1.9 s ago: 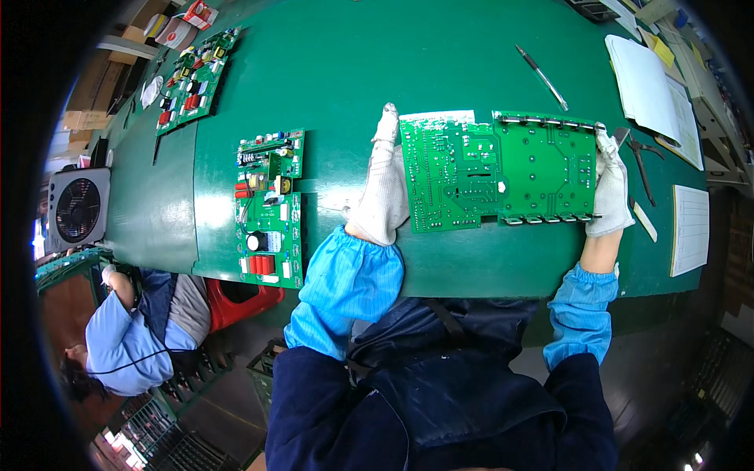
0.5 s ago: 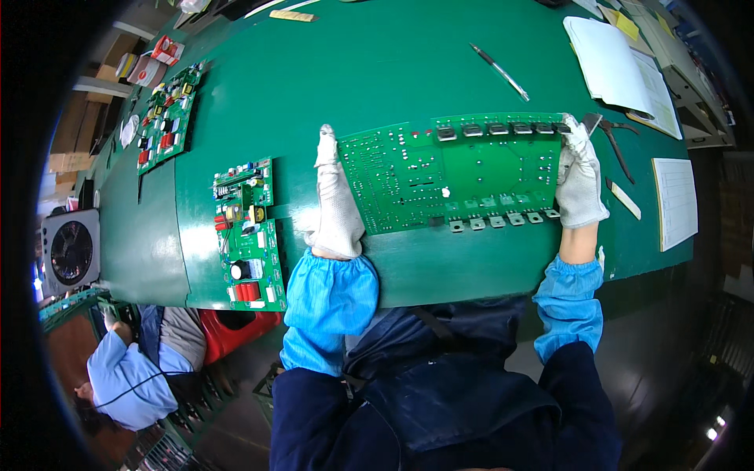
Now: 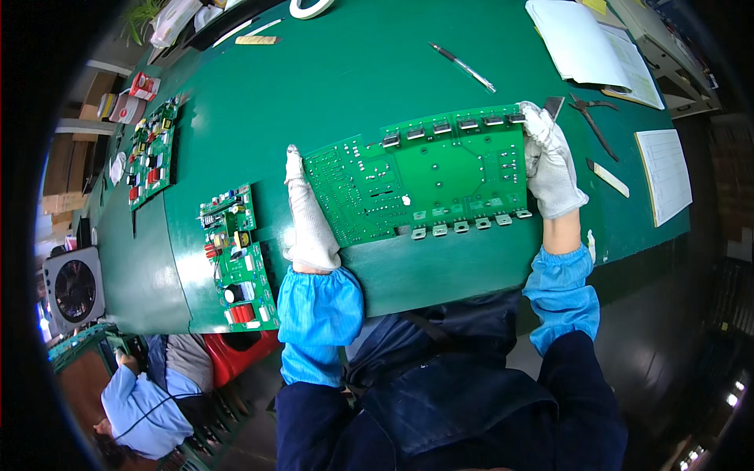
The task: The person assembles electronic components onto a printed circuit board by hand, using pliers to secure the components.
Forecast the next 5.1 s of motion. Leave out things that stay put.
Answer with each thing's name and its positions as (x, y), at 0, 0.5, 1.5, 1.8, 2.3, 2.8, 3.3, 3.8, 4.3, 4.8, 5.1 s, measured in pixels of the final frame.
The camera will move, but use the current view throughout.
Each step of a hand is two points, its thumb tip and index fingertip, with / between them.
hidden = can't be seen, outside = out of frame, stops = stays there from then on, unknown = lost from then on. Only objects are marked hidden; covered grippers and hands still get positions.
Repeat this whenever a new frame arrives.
green printed circuit board: (415, 179) (418, 178) (438, 180) (440, 183) (441, 183) (434, 185) (433, 181) (437, 184) (446, 172) (446, 147) (456, 145)
small metal blade tool: (553, 110) (552, 109) (574, 160) (497, 239) (457, 249) (424, 257) (437, 281) (517, 225) (521, 218) hidden hidden
left hand: (291, 150)/(338, 142) (294, 149)/(344, 146) (308, 200)/(359, 151) (310, 207)/(363, 158) (310, 207)/(365, 161) (306, 203)/(364, 161) (313, 192)/(364, 153) (306, 204)/(360, 159) (299, 179)/(357, 152) (315, 208)/(310, 175) (337, 185)/(362, 145)
right hand: (528, 116)/(516, 106) (529, 114)/(510, 112) (553, 151)/(529, 145) (501, 230)/(498, 193) (471, 238)/(463, 205) (433, 247)/(430, 218) (443, 270)/(428, 241) (512, 228)/(519, 209) (519, 224)/(525, 206) (498, 186)/(515, 162) (551, 148)/(582, 111)

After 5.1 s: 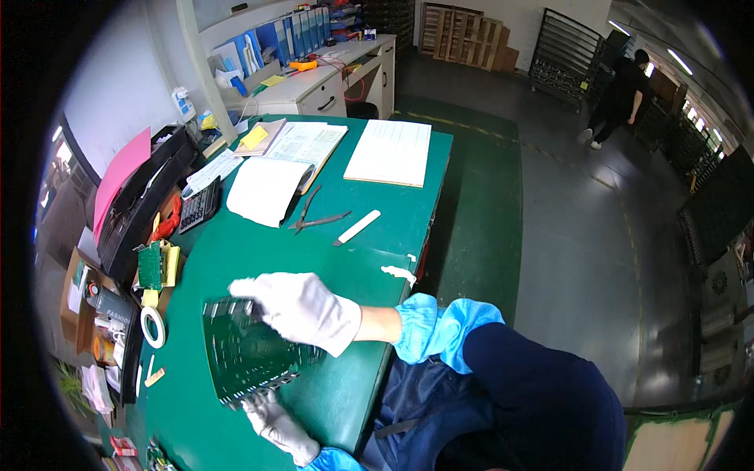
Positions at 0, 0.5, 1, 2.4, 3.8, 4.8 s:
green printed circuit board: (253, 351) (269, 346) (272, 354) (269, 354) (281, 344) (286, 346)
small metal blade tool: hidden hidden (333, 381) (336, 278) (301, 253) (312, 247)
left hand: (251, 415)/(243, 388) (248, 405)/(240, 378) (249, 399)/(253, 378) (247, 399)/(251, 378) (239, 405)/(250, 377) (250, 403)/(254, 378)
right hand: (260, 312)/(244, 286) (283, 361)/(251, 357) (330, 366)/(307, 362) (309, 285)/(300, 271) (301, 267)/(310, 286) (301, 264)/(305, 272)

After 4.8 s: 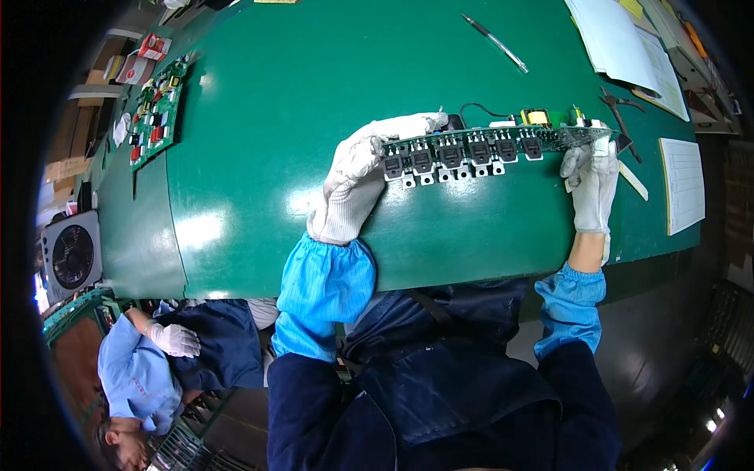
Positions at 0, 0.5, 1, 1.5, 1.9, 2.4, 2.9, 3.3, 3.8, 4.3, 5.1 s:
green printed circuit board: (495, 148) (496, 152) (495, 151) (481, 154) (481, 150) (480, 148) (480, 145) (479, 145) (480, 146) (482, 145) (484, 161)
small metal blade tool: (621, 145) (627, 149) (623, 147) (601, 130) (596, 129) (595, 128) (593, 127) (593, 128) (594, 126) (595, 128) (608, 130)
left hand: (383, 141)/(422, 121) (367, 149)/(424, 126) (362, 141)/(417, 124) (366, 111)/(399, 109) (370, 117)/(397, 113) (368, 119)/(400, 118) (369, 117)/(398, 117) (369, 116)/(398, 116) (371, 118)/(397, 116) (374, 118)/(403, 116) (355, 115)/(404, 106)
right hand: (599, 133)/(579, 132) (603, 137)/(588, 131) (602, 136)/(579, 135) (577, 131)/(562, 125) (583, 125)/(560, 133) (583, 126)/(560, 133) (584, 126)/(562, 131) (584, 127)/(561, 134) (580, 124)/(561, 135) (585, 124)/(564, 131) (598, 140)/(579, 125)

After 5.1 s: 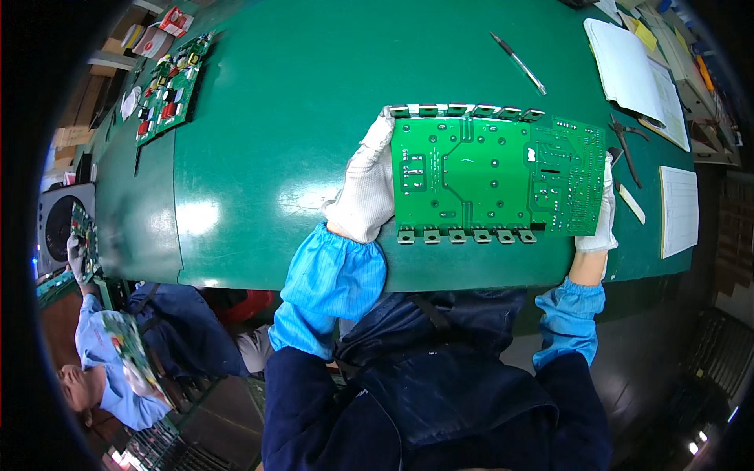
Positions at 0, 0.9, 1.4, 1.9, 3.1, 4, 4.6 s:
green printed circuit board: (500, 174) (496, 161) (489, 153) (489, 151) (489, 158) (495, 163) (495, 166)
small metal blade tool: (614, 155) (637, 171) (435, 187) (441, 188) (603, 139) (607, 142) (610, 145)
left hand: (387, 114)/(431, 112) (398, 110)/(438, 116) (401, 107)/(443, 116) (402, 112)/(442, 122) (385, 104)/(423, 108) (385, 105)/(422, 108) unknown
right hand: (604, 164)/(587, 148) (626, 155)/(603, 146) (473, 193)/(452, 173) (475, 191)/(456, 180) (589, 148)/(573, 142) (594, 151)/(577, 147) (596, 161)/(579, 149)

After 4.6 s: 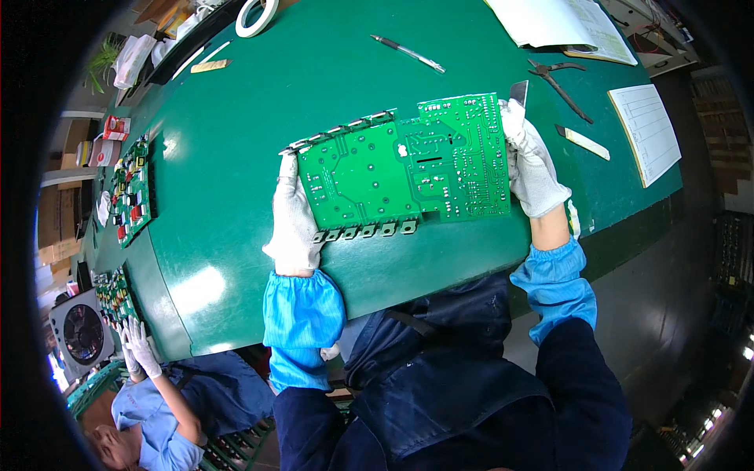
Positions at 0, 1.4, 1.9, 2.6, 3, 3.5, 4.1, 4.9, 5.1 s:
right hand: (506, 117)/(489, 112) (510, 124)/(496, 106) (511, 119)/(497, 102) (517, 123)/(498, 103) (515, 126)/(497, 106) (520, 121)/(502, 102) (518, 119)/(500, 102) stops

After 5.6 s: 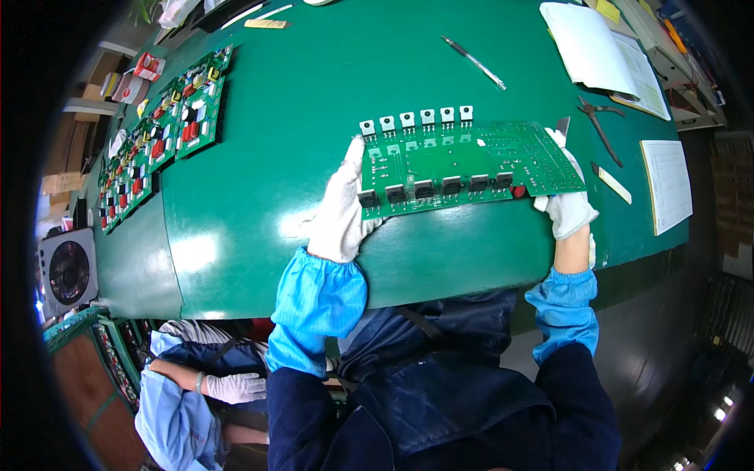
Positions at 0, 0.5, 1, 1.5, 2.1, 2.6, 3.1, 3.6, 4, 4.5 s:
green printed circuit board: (469, 167) (475, 168) (468, 205) (473, 216) (468, 213) (442, 174) (448, 224) (244, 284) (215, 263) (199, 264)
small metal blade tool: (562, 126) (575, 128) (615, 161) (612, 162) (606, 156) (549, 114) (572, 127) (581, 137) (577, 128) (270, 79)
left hand: (358, 143)/(389, 138) (353, 134)/(393, 136) (365, 196)/(404, 174) (380, 216)/(421, 204) (382, 209)/(419, 186) (365, 185)/(355, 157) (383, 258)/(380, 230) (285, 307)/(260, 297) (249, 286)/(241, 267) (262, 304)/(248, 277)
right hand: (555, 139)/(538, 132) (559, 138)/(542, 130) (597, 166)/(577, 152) (585, 161)/(564, 161) (584, 156)/(555, 152) (557, 123)/(516, 124) (556, 122)/(524, 117) (565, 121)/(537, 112) (555, 112)/(532, 108) (247, 98)/(258, 102)

